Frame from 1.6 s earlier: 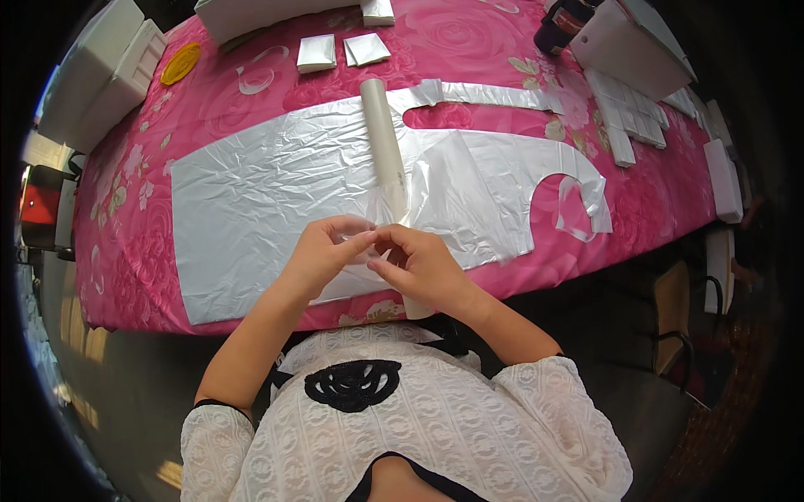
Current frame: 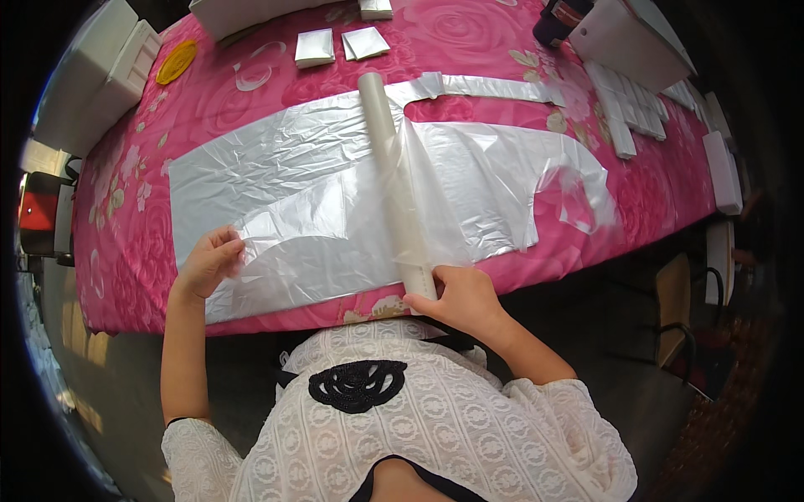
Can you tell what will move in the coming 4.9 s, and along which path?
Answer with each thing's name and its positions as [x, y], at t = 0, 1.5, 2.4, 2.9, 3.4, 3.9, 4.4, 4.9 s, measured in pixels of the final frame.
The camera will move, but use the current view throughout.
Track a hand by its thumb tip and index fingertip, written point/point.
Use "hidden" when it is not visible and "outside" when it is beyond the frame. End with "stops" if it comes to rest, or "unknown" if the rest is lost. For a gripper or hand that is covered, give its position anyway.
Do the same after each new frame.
cream plastic tube: [396, 188] [403, 201] [411, 196] [332, 214] [223, 249] [203, 246] [280, 190] [309, 164]
thin translucent plastic apron: [352, 220] [321, 198] [309, 203] [302, 207] [210, 229] [188, 219] [265, 149] [309, 131]
left hand: [241, 241]/[240, 244] [395, 234]/[385, 187] [406, 235]/[396, 192] [250, 245]/[228, 204] [226, 336]/[227, 328] [224, 357]/[246, 334] [263, 329]/[311, 290] [284, 254]/[293, 241]
right hand: [412, 301]/[438, 287] [394, 80]/[390, 85] [357, 215]/[335, 185] [300, 293]/[293, 279] [211, 274]/[196, 256] [167, 233]/[182, 208] [239, 158]/[246, 137] [266, 193]/[287, 160]

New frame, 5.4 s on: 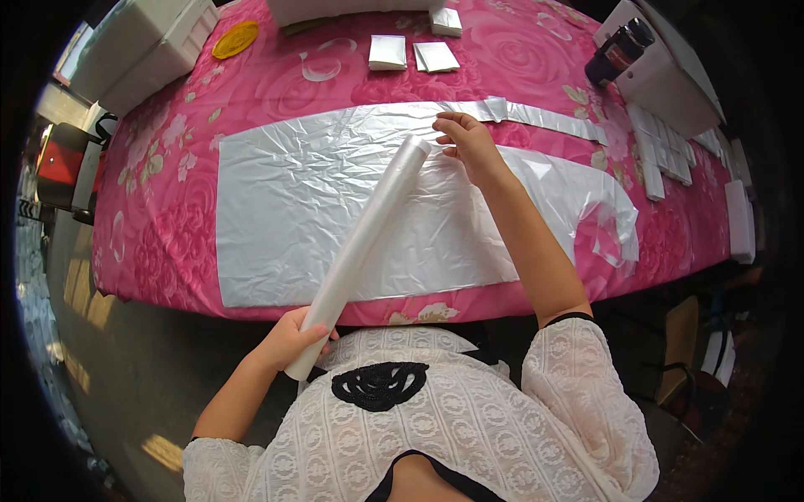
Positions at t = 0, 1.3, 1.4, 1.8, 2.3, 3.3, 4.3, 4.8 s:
cream plastic tube: [353, 256] [387, 251] [408, 230] [412, 215] [413, 221] [472, 200] [423, 116] [421, 126]
thin translucent plastic apron: [372, 220] [414, 189] [408, 180] [406, 182] [401, 193] [407, 191] [399, 205] [400, 213]
left hand: [328, 328]/[333, 323] [296, 305]/[304, 271] [323, 264]/[328, 232] [379, 289]/[384, 250] [390, 319]/[397, 262] [410, 247]/[400, 201] [404, 316]/[414, 273] [390, 301]/[392, 283]
right hand: [438, 119]/[436, 119] [467, 98]/[465, 102] [445, 102]/[444, 105] [435, 100]/[433, 103] [409, 186]/[406, 160] [470, 212]/[477, 177] [418, 127]/[407, 99] [422, 255]/[395, 236]

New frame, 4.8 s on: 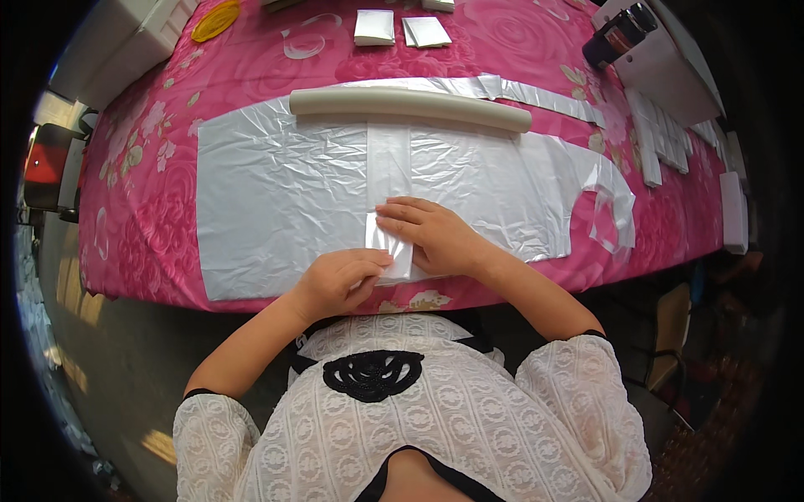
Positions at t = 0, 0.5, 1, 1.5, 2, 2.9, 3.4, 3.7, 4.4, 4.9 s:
thin translucent plastic apron: [389, 195] [393, 200] [390, 157] [392, 157] [392, 199] [394, 177] [382, 166] [320, 234] [425, 27] [429, 30]
left hand: [380, 288]/[381, 270] [372, 231]/[384, 196] [399, 216]/[390, 164] [383, 204]/[386, 179] [383, 248]/[389, 221] [412, 215]/[386, 151] [349, 246]/[335, 212] [292, 310]/[304, 314] [318, 267]/[312, 237] [280, 335]/[283, 327]
right hand: [413, 239]/[384, 219] [417, 209]/[401, 198] [403, 172]/[412, 180] [409, 185]/[395, 153] [419, 213]/[398, 206] [400, 177]/[414, 188] [375, 180]/[375, 145] [292, 255]/[291, 211] [432, 27]/[440, 31] [484, 268]/[483, 261]

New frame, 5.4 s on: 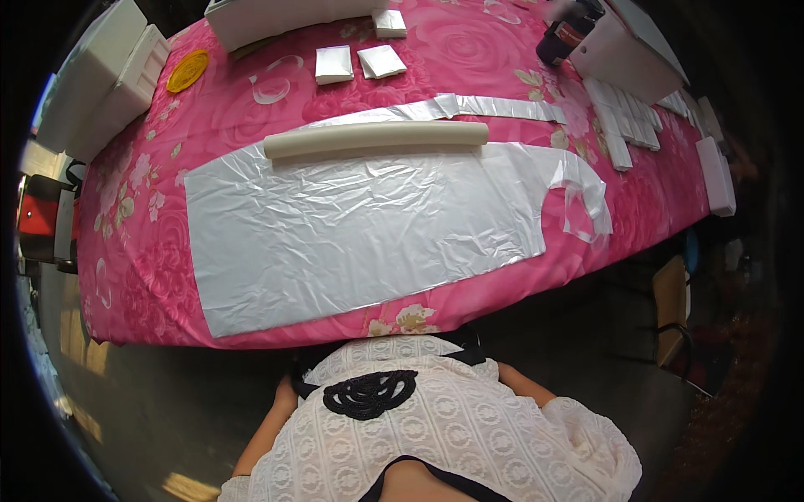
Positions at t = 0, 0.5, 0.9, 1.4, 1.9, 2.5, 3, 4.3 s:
stack of white plastic aprons: [377, 216] [377, 216] [377, 216] [377, 216] [373, 210] [373, 209] [359, 208] [376, 200]
left hand: [302, 386]/[292, 370] [305, 374]/[296, 360] [308, 371]/[297, 359] [297, 391]/[286, 377] [211, 273]/[188, 262] [201, 215]/[194, 218] [192, 227]/[183, 228] [215, 234]/[196, 210]
right hand: [466, 370]/[467, 365] [478, 384]/[481, 389] [460, 360]/[464, 369] [463, 353]/[467, 355] [460, 335]/[459, 322] [408, 294]/[406, 259] [396, 255]/[392, 221] [562, 119]/[564, 113]

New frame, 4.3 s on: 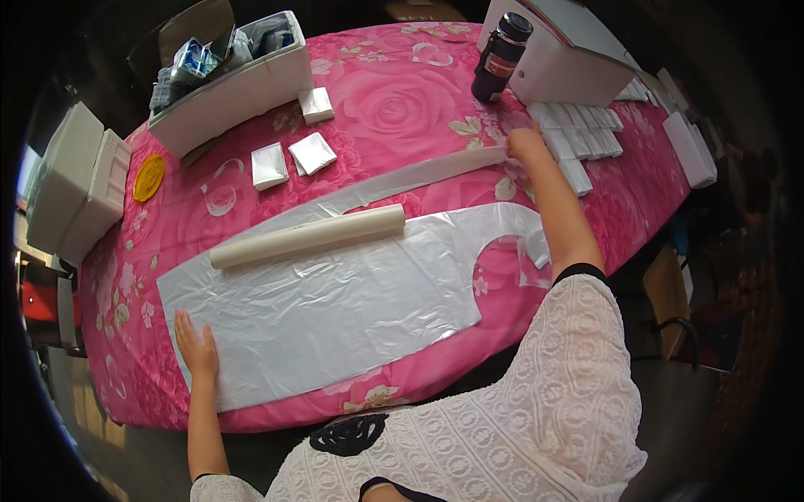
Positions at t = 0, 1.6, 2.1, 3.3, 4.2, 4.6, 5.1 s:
cream plastic tube: [309, 235] [324, 243] [342, 325] [347, 323] [362, 313] stops
thin translucent plastic apron: hidden hidden [353, 289] [336, 317] [298, 314] [298, 312] [295, 304]
left hand: [203, 330]/[182, 311] [269, 343]/[243, 311] [357, 322]/[333, 282] [335, 332]/[340, 333] [225, 330]/[221, 311] [356, 330]/[342, 295] [360, 331]/[345, 295]
right hand: [511, 155]/[513, 148] [339, 245]/[326, 223] [398, 268]/[399, 234] [344, 402]/[337, 383] [385, 387]/[403, 380] [387, 385]/[410, 377] [330, 205]/[329, 212]

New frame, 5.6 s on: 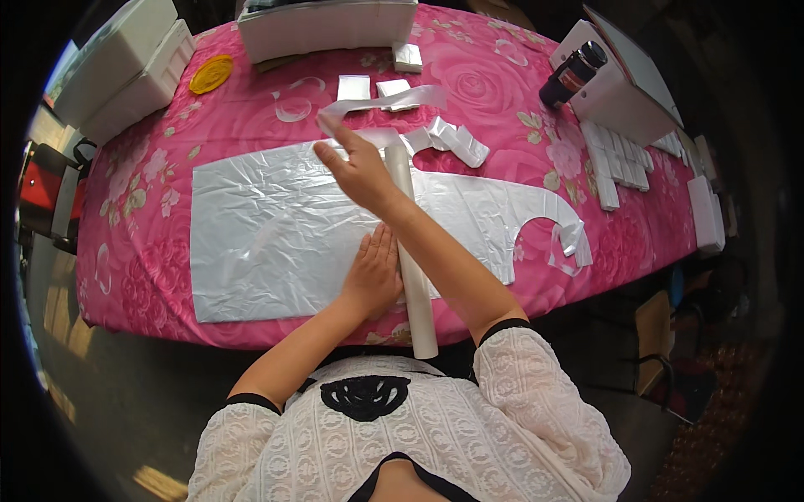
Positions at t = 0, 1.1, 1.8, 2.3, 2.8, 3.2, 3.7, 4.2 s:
cream plastic tube: [412, 248] [305, 255] [219, 271] [308, 204] [354, 242] [347, 284] [329, 311] [327, 318]
thin translucent plastic apron: [333, 228] [291, 235] [212, 248] [309, 172] [364, 205] [361, 258] [346, 280] [411, 226]
left hand: [401, 269]/[395, 230] [217, 319]/[209, 296] [251, 346]/[248, 329] [324, 330]/[322, 308] [344, 341]/[358, 326] [324, 323]/[330, 336] [316, 356]/[321, 355] [289, 384]/[293, 372]
right hand: [318, 147]/[323, 122] [270, 378]/[253, 359] [204, 269]/[196, 227] [279, 197]/[294, 175] [334, 242]/[338, 221] [368, 215]/[371, 204] [380, 214]/[381, 218] [466, 167]/[468, 173]

